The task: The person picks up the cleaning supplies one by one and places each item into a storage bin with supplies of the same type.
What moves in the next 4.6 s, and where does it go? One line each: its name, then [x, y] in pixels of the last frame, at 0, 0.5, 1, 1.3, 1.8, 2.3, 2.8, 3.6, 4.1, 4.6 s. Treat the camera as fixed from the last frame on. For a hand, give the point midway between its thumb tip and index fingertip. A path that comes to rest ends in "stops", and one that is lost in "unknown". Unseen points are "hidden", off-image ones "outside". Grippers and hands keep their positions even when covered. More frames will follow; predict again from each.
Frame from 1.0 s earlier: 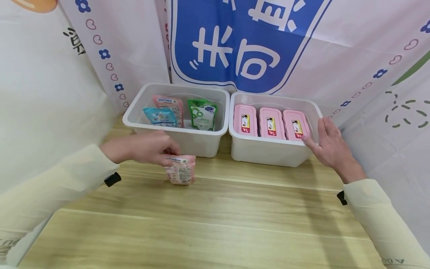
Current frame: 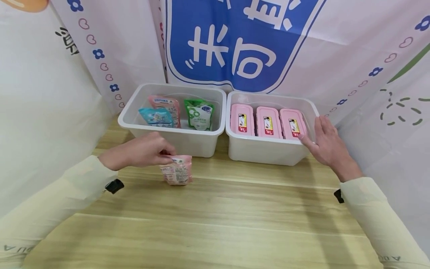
pink refill pouch: [177, 170] [178, 170] [176, 165] [176, 160] [177, 151] [177, 141] [176, 133] [182, 114] [181, 103] [182, 98]
left hand: [167, 163] [169, 162] [167, 156] [167, 152] [168, 143] [169, 131] [168, 122] [175, 100] [174, 86] [176, 81]

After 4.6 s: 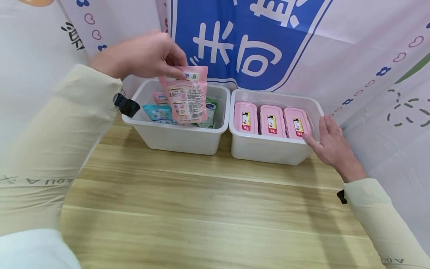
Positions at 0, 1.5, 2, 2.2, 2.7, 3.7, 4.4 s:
pink refill pouch: [186, 95] [191, 107] [194, 112] [194, 113] [197, 116] [199, 118] [199, 119]
left hand: [180, 77] [188, 95] [190, 102] [190, 104] [191, 109] [195, 114] [196, 115]

